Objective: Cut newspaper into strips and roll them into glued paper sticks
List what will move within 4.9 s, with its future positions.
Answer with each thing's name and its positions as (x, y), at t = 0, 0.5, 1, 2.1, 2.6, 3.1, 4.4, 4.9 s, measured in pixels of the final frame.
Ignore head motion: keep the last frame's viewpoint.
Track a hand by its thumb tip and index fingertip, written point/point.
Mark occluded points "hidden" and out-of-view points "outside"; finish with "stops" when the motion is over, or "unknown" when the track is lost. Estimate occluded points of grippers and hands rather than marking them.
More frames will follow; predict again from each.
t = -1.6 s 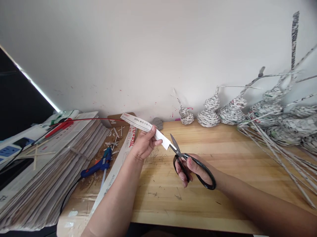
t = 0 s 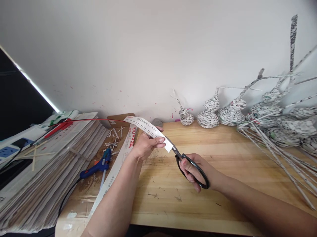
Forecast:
black-handled scissors: (185, 162) (188, 161) (189, 160) (188, 157) stops
long newspaper strip with red print: (150, 128) (151, 128) (160, 133) (160, 134) (161, 135) (164, 138) (167, 140) (170, 142)
left hand: (164, 137)/(161, 130) (158, 130)/(160, 133) (168, 137)/(171, 139) (163, 135)/(164, 135) (165, 135)/(164, 134) (170, 141)/(170, 139) (160, 131)/(164, 130) (168, 136)/(169, 135)
right hand: (181, 159)/(186, 170) (182, 154)/(186, 170) (183, 153)/(182, 170) (180, 155)/(189, 168) (183, 152)/(187, 168) (183, 150)/(185, 170) (182, 153)/(189, 170) (184, 149)/(190, 168)

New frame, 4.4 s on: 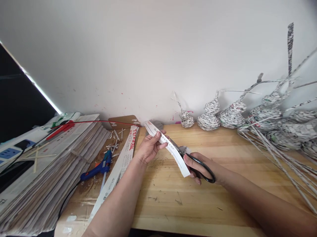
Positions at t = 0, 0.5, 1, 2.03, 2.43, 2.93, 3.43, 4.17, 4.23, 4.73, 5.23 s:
long newspaper strip with red print: (167, 143) (171, 144) (172, 148) (176, 153) (175, 154) (182, 160) (178, 157) (182, 163) (182, 163) (185, 169) (188, 170)
narrow newspaper offcut: (183, 149) (186, 148) (183, 148) (190, 150) (193, 151) (199, 149) (199, 149) (200, 145) (200, 145) (201, 144) (200, 140)
left hand: (161, 133)/(164, 133) (169, 139)/(170, 138) (161, 133)/(164, 129) (170, 140)/(168, 134) (161, 133)/(163, 132) (172, 140)/(169, 137) (160, 131)/(164, 130) (172, 140)/(172, 139) (172, 140)/(172, 139) (163, 134)/(163, 134) (171, 139)/(169, 138)

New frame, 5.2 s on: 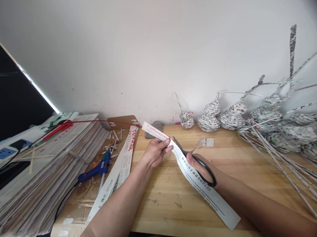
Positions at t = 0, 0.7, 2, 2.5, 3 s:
long newspaper strip with red print: (188, 172) (194, 179) (199, 184) (198, 183) (199, 191)
narrow newspaper offcut: (201, 142) (200, 140) (201, 136) (202, 136) (201, 134)
left hand: (171, 141)/(169, 140) (172, 140)/(172, 140) (173, 141)/(172, 141) (168, 137)/(169, 137) (175, 143)/(175, 144)
right hand: (185, 153)/(189, 169) (184, 155)/(190, 171) (186, 152)/(189, 169) (180, 160)/(190, 168) (186, 152)/(188, 170)

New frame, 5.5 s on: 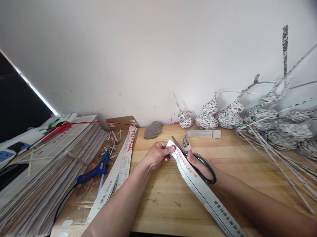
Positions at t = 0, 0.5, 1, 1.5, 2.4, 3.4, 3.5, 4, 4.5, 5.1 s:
black-handled scissors: (192, 158) (197, 145) (202, 139) (197, 143) (196, 143) (195, 140) (195, 140) (193, 144) (213, 145) (215, 150)
long newspaper strip with red print: (201, 191) (199, 185) (166, 150) outside hidden (126, 163) (124, 163) (124, 168) (123, 172) (123, 167)
bundle of newspaper strips: (116, 171) (116, 171) (116, 171) (116, 171) (116, 171) (118, 168) (116, 168) (117, 174) (114, 179) (114, 174)
left hand: (176, 147)/(176, 152) (170, 140)/(171, 143) (131, 125)/(128, 125) (16, 124)/(25, 112) unknown
right hand: (187, 150)/(183, 169) (189, 144)/(194, 154) (192, 137)/(197, 142) (187, 142)/(196, 147) (187, 141)/(197, 146) (187, 141)/(195, 147) (187, 141)/(195, 147) (186, 145)/(197, 147) (210, 144)/(217, 145) (122, 208)/(123, 208)

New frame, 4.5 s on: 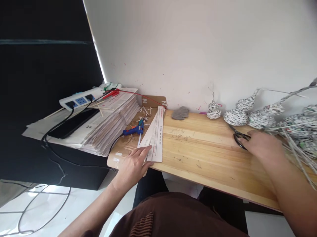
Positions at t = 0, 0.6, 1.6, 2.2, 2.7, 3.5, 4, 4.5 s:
black-handled scissors: (239, 136) (241, 138) (241, 138) (241, 138) (241, 138) (246, 141) (243, 140) (237, 141)
long newspaper strip with red print: (158, 135) (157, 132) (151, 132) (153, 131) (152, 134) stops
bundle of newspaper strips: (153, 137) (151, 134) (147, 134) (151, 132) (151, 135) stops
left hand: (151, 162)/(151, 147) (145, 154)/(148, 145) (133, 152)/(139, 139) (145, 157)/(144, 143) (145, 157)/(148, 146) (149, 155)/(152, 147) (136, 149)/(143, 148) (137, 151)/(141, 154)
right hand: (237, 135)/(243, 138) (157, 156)/(157, 157) (147, 154)/(144, 144) (146, 151)/(145, 153) (212, 142)/(212, 139) (250, 146)/(252, 144) (244, 145)/(248, 146) (242, 143)/(247, 147)

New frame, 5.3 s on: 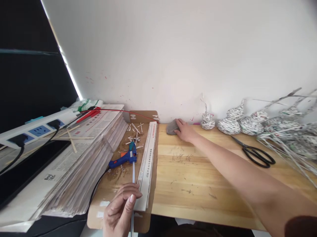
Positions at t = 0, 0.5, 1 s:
gray cloth: (173, 127) (188, 126) (194, 139)
right hand: (177, 130)/(174, 123) (186, 125)/(191, 128) (195, 136)/(196, 133)

